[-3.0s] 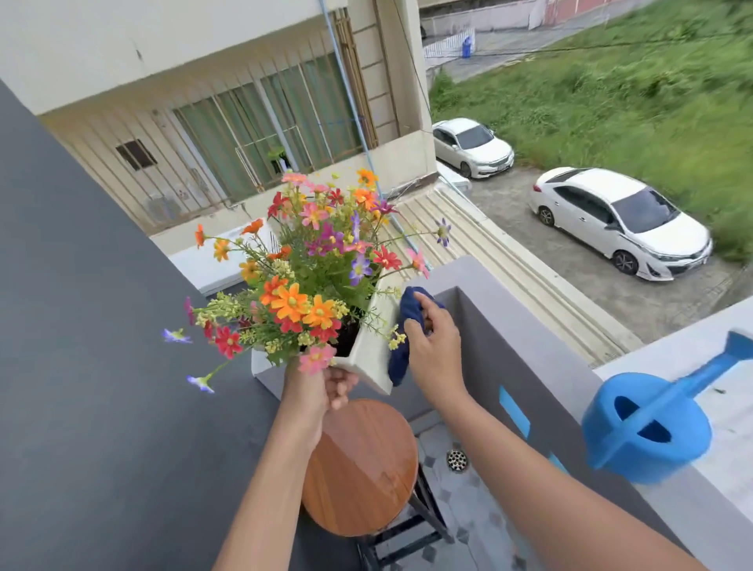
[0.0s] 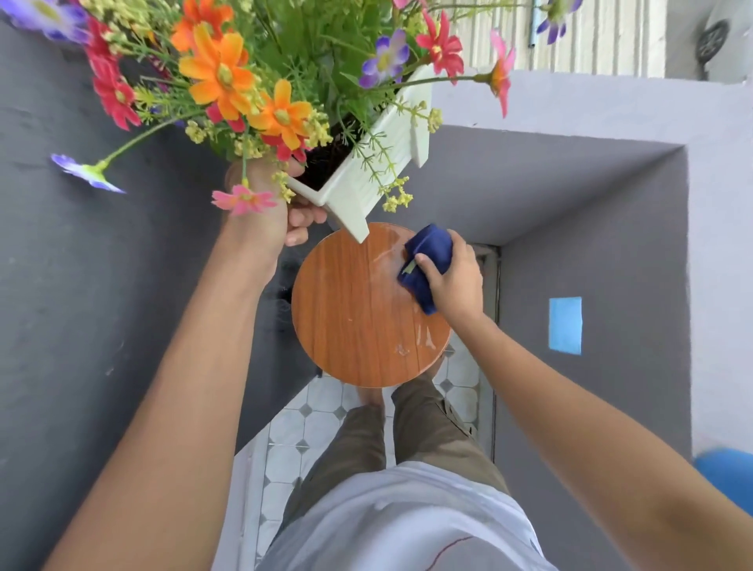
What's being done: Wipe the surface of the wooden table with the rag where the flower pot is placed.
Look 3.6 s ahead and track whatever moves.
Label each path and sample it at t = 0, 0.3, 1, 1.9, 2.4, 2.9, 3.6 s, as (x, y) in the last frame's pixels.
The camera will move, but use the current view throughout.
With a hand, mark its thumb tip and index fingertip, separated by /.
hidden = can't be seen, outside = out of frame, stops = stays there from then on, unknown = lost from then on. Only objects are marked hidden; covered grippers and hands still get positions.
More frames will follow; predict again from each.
white flower pot with colorful flowers: (329, 124) (327, 125) (317, 116) (337, 162) (343, 169) stops
dark blue rag: (426, 264) (398, 271) (360, 259) (404, 278) (443, 284) (416, 339) (410, 309)
left hand: (280, 182)/(310, 197) (276, 191)/(301, 197) (266, 164)/(287, 168) (290, 211)/(306, 227) (295, 237)/(307, 239) (295, 207)/(323, 232) (298, 214)/(316, 220)
right hand: (422, 255)/(446, 232) (401, 264)/(416, 236) (361, 248)/(376, 218) (402, 279)/(417, 254) (447, 279)/(464, 256) (416, 346)/(418, 314) (376, 340)/(383, 301)

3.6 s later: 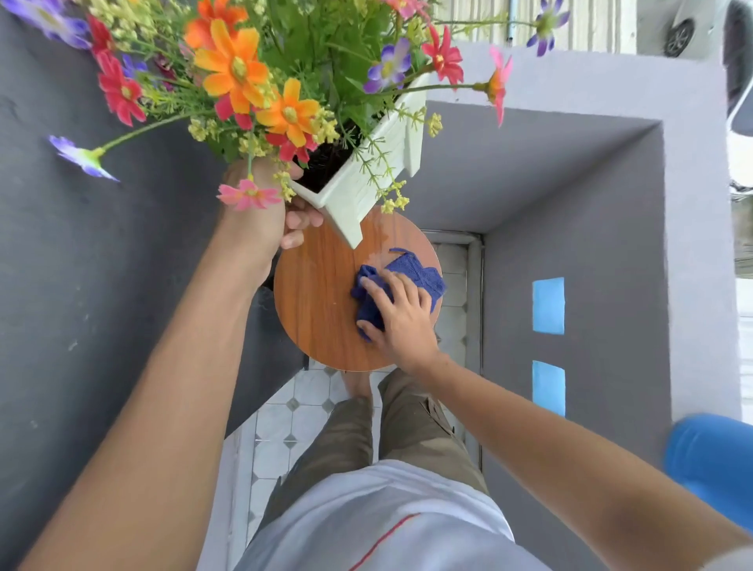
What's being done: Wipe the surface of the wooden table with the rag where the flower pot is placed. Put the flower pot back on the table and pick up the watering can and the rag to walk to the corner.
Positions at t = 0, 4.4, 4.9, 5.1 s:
white flower pot with colorful flowers: (329, 127) (362, 296) (360, 302) (360, 302)
dark blue rag: (398, 290) (428, 399) (597, 462) outside
left hand: (278, 180)/(298, 184) (286, 316)/(290, 319) (343, 412)/(321, 390) outside
right hand: (363, 322)/(370, 282) (439, 378)/(431, 376) (614, 446)/(627, 416) outside

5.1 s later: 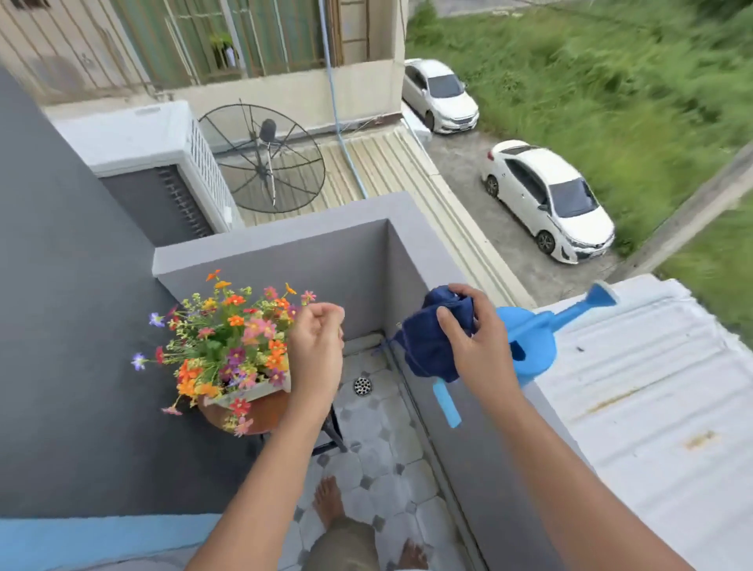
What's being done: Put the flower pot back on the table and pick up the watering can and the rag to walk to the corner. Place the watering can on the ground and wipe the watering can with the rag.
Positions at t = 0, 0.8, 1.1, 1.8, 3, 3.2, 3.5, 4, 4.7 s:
dark blue rag: (433, 334) (681, 367) (630, 351) (499, 341) (400, 411) (397, 407) (393, 400) (381, 398) (382, 410)
blue watering can: (524, 343) (514, 339) (509, 351) (440, 349) (380, 389) (375, 392) (373, 381) stops
left hand: (340, 310)/(341, 316) (538, 316)/(554, 329) (529, 319)/(544, 334) (431, 310)/(439, 340) unknown
right hand: (445, 311)/(447, 291) (702, 346)/(722, 331) (648, 325)/(666, 315) (500, 326)/(520, 318) (406, 411)/(409, 405) (406, 408)/(408, 400) (401, 400)/(400, 389) (386, 399)/(391, 384) (394, 413)/(384, 395)

